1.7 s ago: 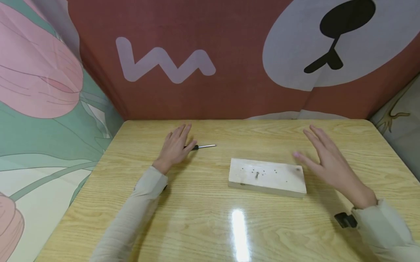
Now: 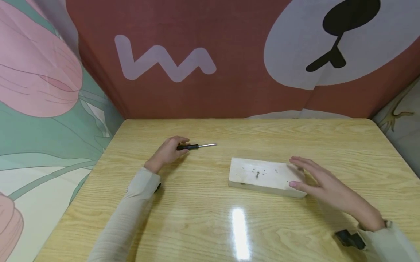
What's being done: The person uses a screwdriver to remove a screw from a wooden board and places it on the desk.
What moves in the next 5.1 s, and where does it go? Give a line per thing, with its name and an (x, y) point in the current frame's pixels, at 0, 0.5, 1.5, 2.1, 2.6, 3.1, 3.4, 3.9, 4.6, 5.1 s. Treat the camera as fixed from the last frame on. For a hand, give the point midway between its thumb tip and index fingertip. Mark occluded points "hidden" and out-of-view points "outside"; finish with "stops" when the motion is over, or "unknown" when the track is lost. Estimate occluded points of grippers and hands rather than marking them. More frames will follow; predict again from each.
black-handled screwdriver: (196, 146) (196, 146) (196, 146) (196, 144) (197, 141) (200, 140) (201, 140) (201, 138) (204, 138) (206, 138)
left hand: (191, 146) (189, 148) (187, 150) (188, 146) (190, 144) (193, 143) (194, 142) (194, 139) (197, 137) (200, 137)

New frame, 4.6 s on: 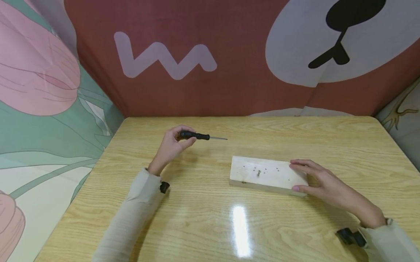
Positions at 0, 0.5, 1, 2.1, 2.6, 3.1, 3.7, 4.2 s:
black-handled screwdriver: (204, 137) (207, 137) (210, 138) (223, 139) (231, 141) (238, 141) (250, 143) (258, 148)
left hand: (197, 136) (201, 135) (205, 135) (221, 134) (230, 133) (237, 132) (252, 133) (263, 138)

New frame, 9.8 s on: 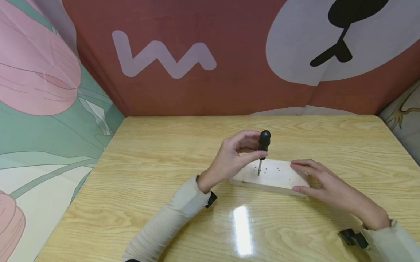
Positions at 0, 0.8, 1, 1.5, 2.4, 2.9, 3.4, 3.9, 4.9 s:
black-handled screwdriver: (263, 151) (262, 150) (262, 150) (262, 151) (261, 150) (260, 150) (259, 151) (259, 150) (249, 145)
left hand: (267, 147) (265, 144) (265, 144) (266, 145) (263, 145) (263, 145) (263, 146) (262, 147) (250, 139)

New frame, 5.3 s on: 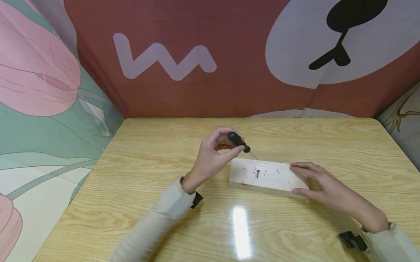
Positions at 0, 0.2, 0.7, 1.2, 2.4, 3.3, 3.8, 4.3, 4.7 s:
black-handled screwdriver: (244, 146) (240, 144) (234, 143) (228, 141) (221, 142) (218, 141) stops
small metal screw: (258, 173) (258, 173) (258, 173) (258, 173) (256, 173) (256, 173) (256, 173) (257, 170) (270, 162)
left hand: (242, 142) (238, 142) (231, 142) (221, 143) (215, 145) (212, 145) stops
right hand: (292, 180) (292, 180) (293, 180) (284, 174) (260, 175) (259, 177) (259, 176) (260, 172) (271, 163)

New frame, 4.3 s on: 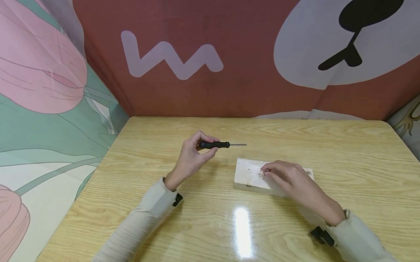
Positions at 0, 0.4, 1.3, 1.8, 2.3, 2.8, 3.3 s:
black-handled screwdriver: (223, 145) (221, 145) (217, 141) (211, 141) (210, 142) (212, 144) (213, 147)
small metal screw: (264, 172) (277, 165) (304, 153) (315, 153) (317, 157) (314, 159) (310, 164)
left hand: (217, 147) (215, 147) (211, 145) (207, 144) (206, 144) (208, 145) (209, 149)
right hand: (266, 174) (277, 165) (304, 154) (315, 153) (318, 156) (316, 161) (314, 165)

